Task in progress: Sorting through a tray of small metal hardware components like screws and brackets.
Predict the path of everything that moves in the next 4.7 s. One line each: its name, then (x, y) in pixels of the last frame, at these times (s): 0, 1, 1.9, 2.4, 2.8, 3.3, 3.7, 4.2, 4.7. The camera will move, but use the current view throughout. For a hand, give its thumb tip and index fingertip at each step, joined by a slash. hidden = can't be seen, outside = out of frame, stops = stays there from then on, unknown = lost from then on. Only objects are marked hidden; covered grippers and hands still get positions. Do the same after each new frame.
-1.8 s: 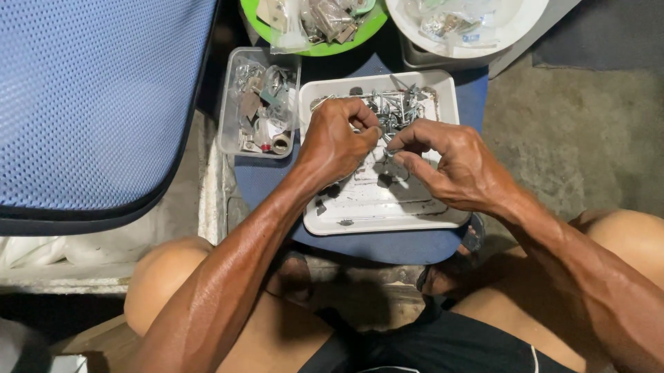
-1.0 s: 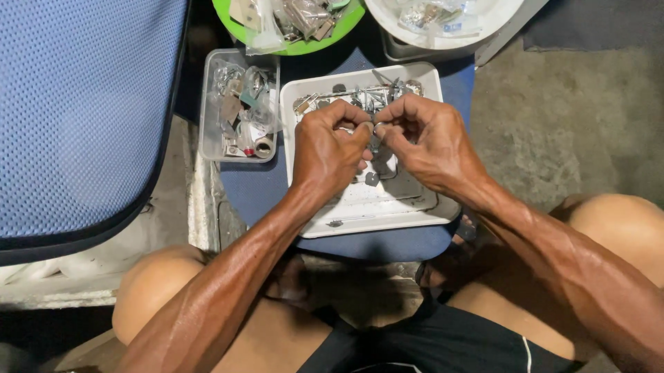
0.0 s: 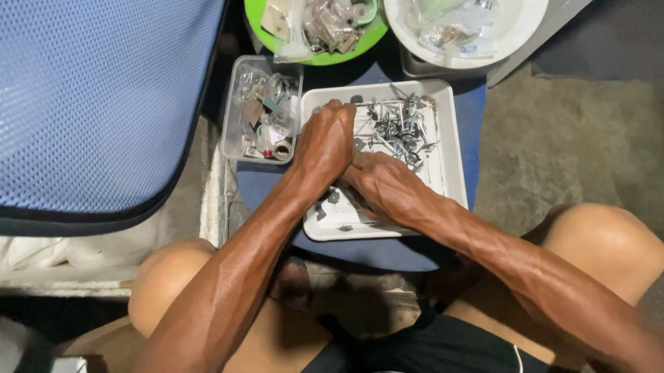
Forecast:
silver roofing nail: hidden hidden hidden hidden hidden hidden (422, 143) (390, 135) hidden
left hand: (343, 132)/(346, 124) (370, 128)/(378, 117) (353, 124)/(359, 125) (341, 111)/(362, 102) (354, 135)/(361, 135) (351, 103)/(358, 114) (355, 115)/(362, 118) (375, 138)/(378, 131) (350, 160)/(356, 159)
right hand: (363, 199)/(353, 183) (411, 144)/(404, 138) (421, 148)/(428, 140) (335, 193)/(345, 185) (370, 207)/(365, 199) (422, 146)/(428, 141) (427, 144)/(433, 134) (413, 142)/(412, 132) (429, 146)/(431, 133)

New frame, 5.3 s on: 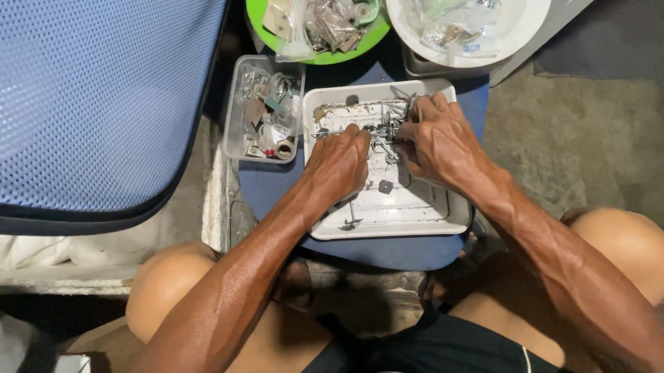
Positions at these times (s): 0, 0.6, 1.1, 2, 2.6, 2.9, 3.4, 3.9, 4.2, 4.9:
dark square rubber washer: (385, 186) (385, 186) (385, 186) (385, 186) (385, 186) (385, 186) (385, 186) (391, 185) (390, 175) (390, 147)
silver roofing nail: hidden (413, 132) (400, 146) (393, 153) (392, 149) (393, 147) hidden hidden hidden hidden
silver roofing nail: hidden hidden hidden hidden hidden hidden hidden (417, 164) (416, 164) (404, 169)
left hand: (356, 162)/(363, 149) (351, 164)/(355, 159) (372, 149)/(380, 143) (378, 146)/(387, 140) (377, 146)/(386, 141) (380, 148)/(392, 143) (367, 138)/(374, 136) (384, 194)/(377, 191) (382, 180)/(383, 188) (383, 147)/(389, 144)
right hand: (407, 153)/(404, 147) (421, 140)/(424, 137) (416, 152)/(406, 141) (403, 157)/(405, 158) (402, 151)/(403, 147) (401, 147)/(403, 143) (420, 187)/(415, 182) (429, 174)/(429, 169) (428, 165)/(426, 162) (414, 171)/(412, 167)

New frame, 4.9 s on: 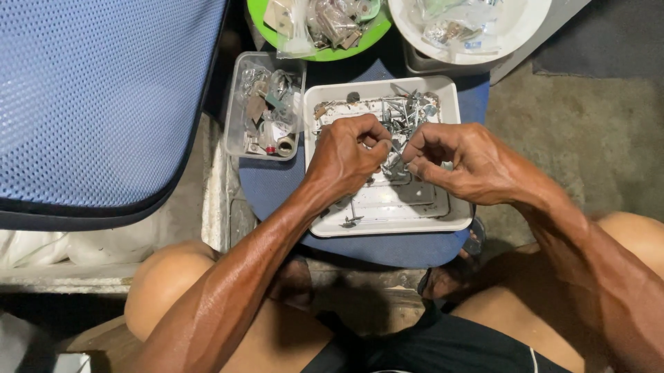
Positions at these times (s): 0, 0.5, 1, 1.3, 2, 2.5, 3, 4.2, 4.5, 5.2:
silver roofing nail: (405, 166) (396, 153) hidden hidden hidden hidden hidden hidden hidden hidden
silver roofing nail: hidden hidden (394, 171) (398, 172) (393, 168) (391, 155) hidden hidden hidden hidden
left hand: (384, 144)/(390, 140) (371, 125)/(379, 119) (328, 171)/(330, 172) (328, 164)/(332, 168) (368, 147)/(379, 139) (374, 149)/(385, 144) (368, 125)/(376, 116) (398, 150)/(398, 133) (389, 149)/(389, 159) (393, 145)/(388, 151)
right hand: (414, 167)/(413, 164) (407, 160)/(410, 151) (416, 181)/(405, 176) (411, 173)/(409, 174) (401, 172)/(402, 173) (403, 158)/(402, 159) (427, 143)/(429, 139) (429, 143)/(421, 150) (426, 138)/(423, 131) (438, 158)/(435, 161)

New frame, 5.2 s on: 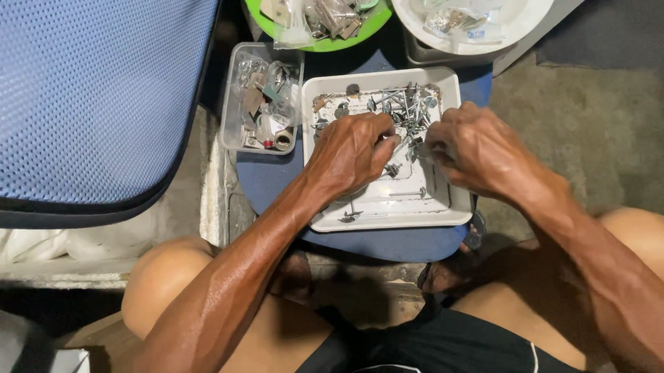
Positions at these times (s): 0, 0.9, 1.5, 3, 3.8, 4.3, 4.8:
silver roofing nail: hidden hidden hidden hidden (402, 158) (403, 142) (399, 133)
left hand: (393, 137)/(387, 142) (401, 147)/(400, 144) (416, 132)/(400, 129) (372, 183)/(369, 181) (379, 162)/(382, 163) (391, 157)/(399, 141) (393, 140)/(397, 125)
right hand: (438, 150)/(436, 153) (425, 134)/(433, 135) (411, 150)/(407, 115) (401, 179)/(403, 174) (401, 165)/(401, 158) (413, 144)/(410, 140) (412, 134)/(413, 128)

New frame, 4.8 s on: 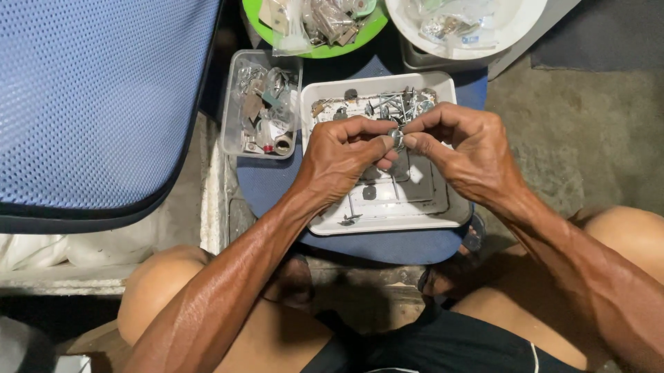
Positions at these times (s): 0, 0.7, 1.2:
left hand: (391, 144)/(394, 129) (384, 147)/(386, 144) (386, 145)/(388, 142)
right hand: (409, 138)/(410, 132) (392, 145)/(395, 136) (396, 143)/(399, 141)

